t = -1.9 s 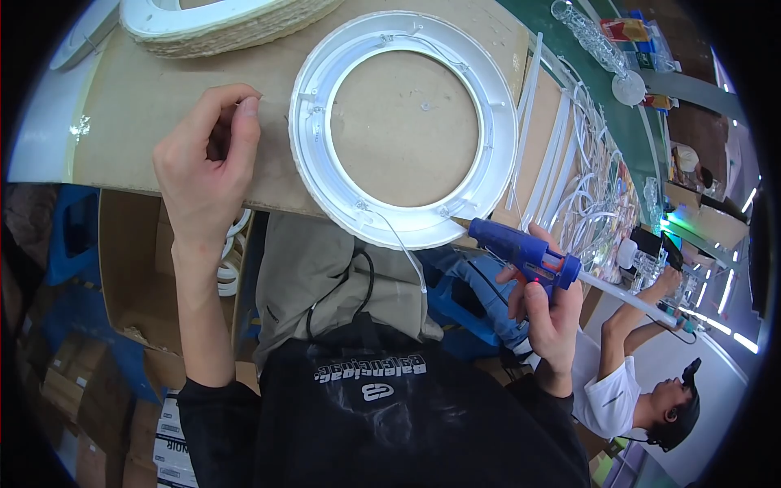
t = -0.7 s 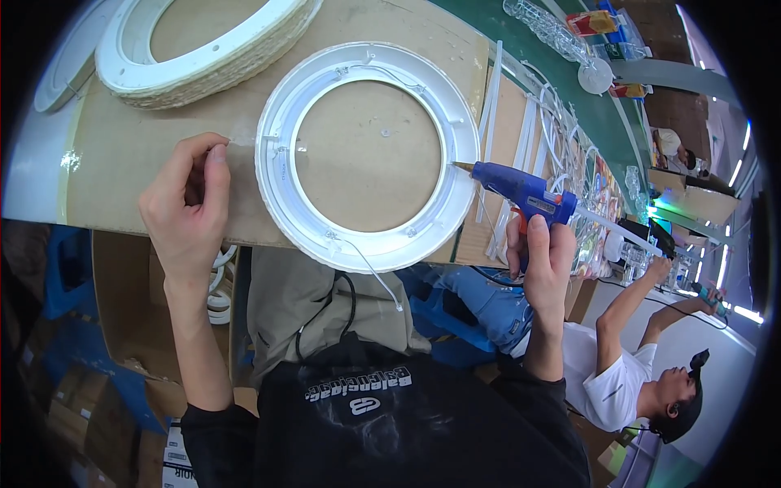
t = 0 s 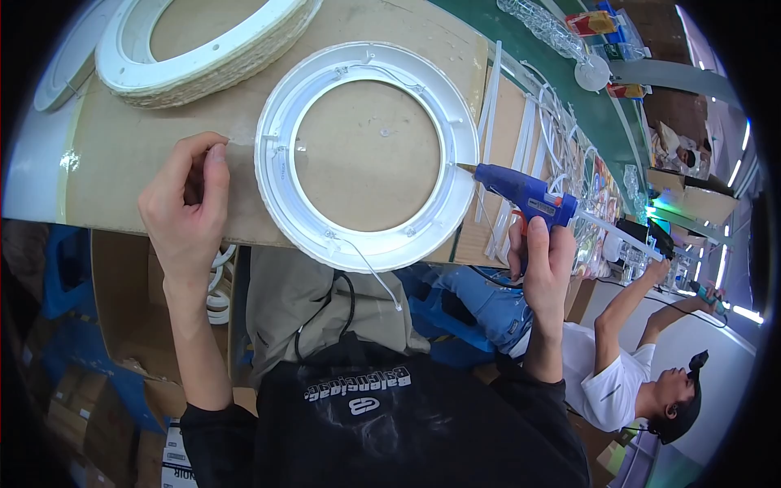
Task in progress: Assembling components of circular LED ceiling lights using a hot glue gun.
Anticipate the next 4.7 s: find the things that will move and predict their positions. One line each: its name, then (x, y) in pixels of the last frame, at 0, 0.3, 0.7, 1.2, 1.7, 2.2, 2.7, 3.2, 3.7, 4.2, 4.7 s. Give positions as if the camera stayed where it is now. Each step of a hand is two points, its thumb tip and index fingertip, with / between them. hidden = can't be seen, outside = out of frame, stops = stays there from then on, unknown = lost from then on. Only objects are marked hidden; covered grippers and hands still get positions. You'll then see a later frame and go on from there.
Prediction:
blue hot glue gun: (528, 195) (528, 196) (526, 211) (514, 113) (506, 111) (506, 111) (509, 108) (508, 107) (507, 110) (508, 110) (556, 162)
right hand: (537, 215)/(519, 224) (535, 217)/(520, 225) (526, 235)/(536, 187) (527, 129)/(502, 133) (516, 129)/(496, 149) (515, 129)/(501, 149) (516, 126)/(500, 144) (514, 127)/(500, 145) (513, 131)/(503, 147) (515, 131)/(498, 140) (562, 183)/(533, 162)

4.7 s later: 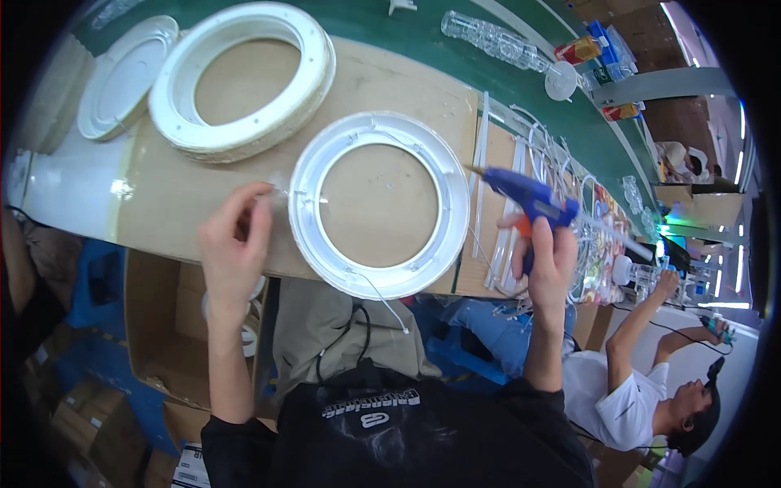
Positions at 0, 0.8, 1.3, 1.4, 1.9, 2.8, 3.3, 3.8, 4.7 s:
blue hot glue gun: (537, 199) (562, 256) (539, 263) (535, 263) (528, 258) (540, 271) (535, 269) stops
white ring lamp housing: (378, 205) (316, 194) (119, 72) (124, 75) (133, 65) stops
white ring lamp housing: (243, 78) (243, 78) (243, 78) (243, 78) (243, 78) (325, 144) (321, 191) (341, 192) (341, 207)
left hand: (257, 198)/(258, 191) (196, 225)/(199, 180) (87, 125)/(98, 123) (93, 126)/(102, 123) (98, 128)/(98, 126) (187, 172)/(246, 135) (233, 165)/(276, 189) (259, 162)/(283, 152) (275, 155)/(289, 146)
right hand: (542, 216)/(519, 201) (568, 284)/(545, 269) (550, 284)/(527, 278) (547, 285)/(527, 278) (539, 281)/(519, 273) (547, 292)/(521, 284) (544, 292)/(520, 283) (541, 288)/(517, 275) (545, 287)/(508, 282)

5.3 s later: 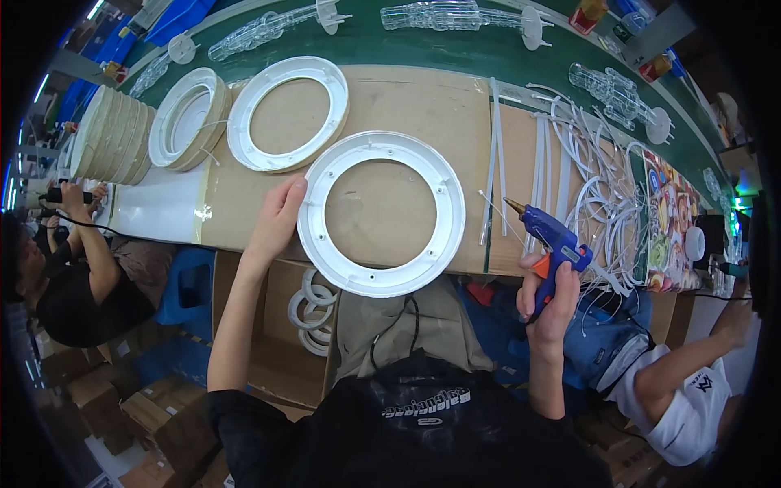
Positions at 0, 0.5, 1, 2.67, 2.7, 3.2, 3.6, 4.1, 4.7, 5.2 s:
blue hot glue gun: (554, 237) (550, 235) (550, 232) (531, 227) (531, 227) (544, 233) (549, 236) (550, 245) stops
white ring lamp housing: (381, 213) (390, 207) (393, 210) (399, 206) (399, 207) (383, 195) (416, 215) (410, 194) (407, 186) (383, 169)
left hand: (302, 179)/(319, 180) (282, 176)/(311, 174) (293, 186)/(313, 179) (308, 181)/(316, 171) (307, 181)/(316, 170) (325, 254)/(324, 231) (362, 291)/(381, 273) (367, 269)/(372, 256) (400, 266)/(401, 257) (404, 245)/(399, 233)
right hand: (569, 260)/(535, 255) (567, 260)/(530, 257) (563, 257)/(534, 255) (551, 252)/(516, 247) (551, 252)/(516, 247) (563, 258)/(527, 251) (565, 263)/(531, 256) stops

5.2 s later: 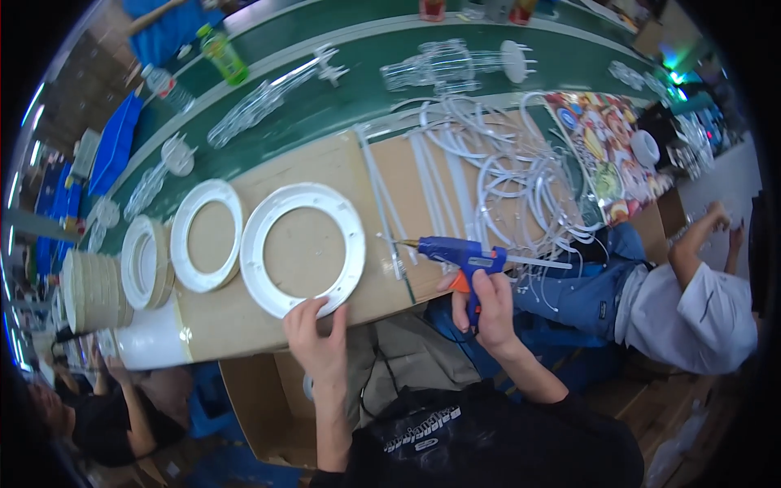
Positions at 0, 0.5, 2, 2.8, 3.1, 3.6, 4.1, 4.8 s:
blue hot glue gun: (464, 255) (451, 285) (423, 292) (417, 292) (427, 166) (393, 175) stops
white LED strip with wires: hidden hidden outside (370, 26) (144, 282) (220, 166) (253, 221) (268, 227)
left hand: (339, 310)/(328, 302) (492, 208)/(494, 186) (431, 16)/(448, 40) unknown
right hand: (481, 265)/(450, 276) (461, 302)/(445, 287) (431, 313)/(415, 303) (425, 313)/(408, 304) (435, 179)/(413, 194) (438, 186)/(434, 173) (287, 266)/(288, 256) (392, 158)/(387, 152)

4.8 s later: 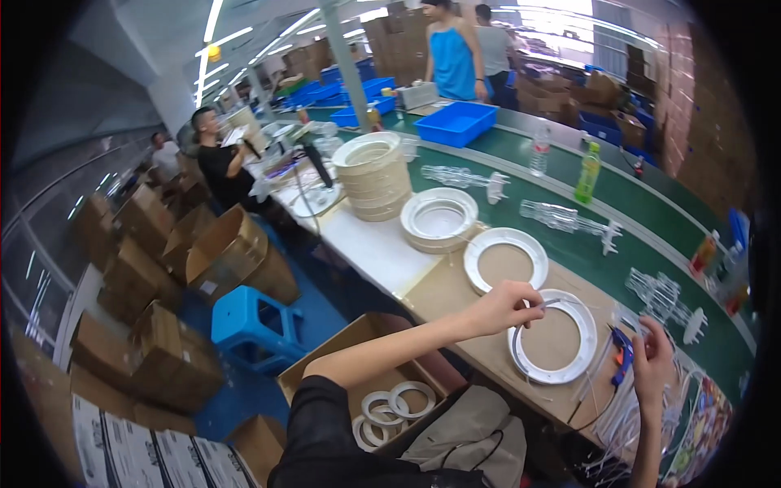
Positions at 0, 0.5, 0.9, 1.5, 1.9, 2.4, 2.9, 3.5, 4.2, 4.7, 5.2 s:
white LED strip with wires: (574, 303) (542, 308) (554, 303) (568, 307) stops
left hand: (538, 315)/(539, 312) (522, 310)/(521, 311) (516, 305)/(515, 305) (531, 305)/(539, 298) (529, 305)/(536, 301) (530, 303)/(537, 301) (528, 307)/(537, 302) (513, 342)/(540, 313) (510, 347)/(540, 315) (511, 349)/(536, 319) (515, 350)/(529, 329)
right hand: (643, 330)/(642, 326) (598, 356)/(602, 357) (592, 355)/(593, 358) (590, 346)/(591, 329) (588, 350)/(588, 334) (586, 350)/(586, 336) (586, 350)/(587, 337) (587, 349)/(588, 335) (589, 347)/(591, 332) (583, 349)/(589, 343) (579, 355)/(585, 325)

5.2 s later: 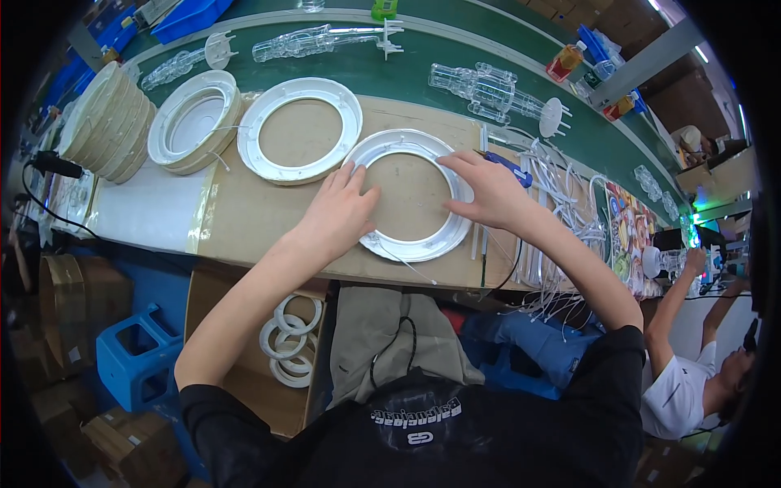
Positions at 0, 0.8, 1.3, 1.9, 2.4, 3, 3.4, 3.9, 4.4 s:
blue hot glue gun: (509, 168) (509, 168) (509, 168) (508, 170) (524, 167) (544, 186) (557, 179) (461, 173) (443, 177)
white ring lamp housing: (408, 195) (411, 211) stops
left hand: (366, 225)/(371, 192) (377, 248)/(380, 195) (369, 251)/(380, 188) (347, 203)/(354, 185) (311, 209)/(315, 204) (312, 214)/(315, 206) (308, 215)/(313, 207) (308, 215)/(310, 206) (311, 213)/(315, 201)
right hand: (453, 200)/(446, 161) (461, 236)/(437, 186) (459, 236)/(436, 189) (517, 194)/(531, 192) (519, 194)/(523, 185) (539, 208)/(533, 195) (551, 196)/(539, 185) (456, 188)/(449, 178) (438, 188)/(436, 186)

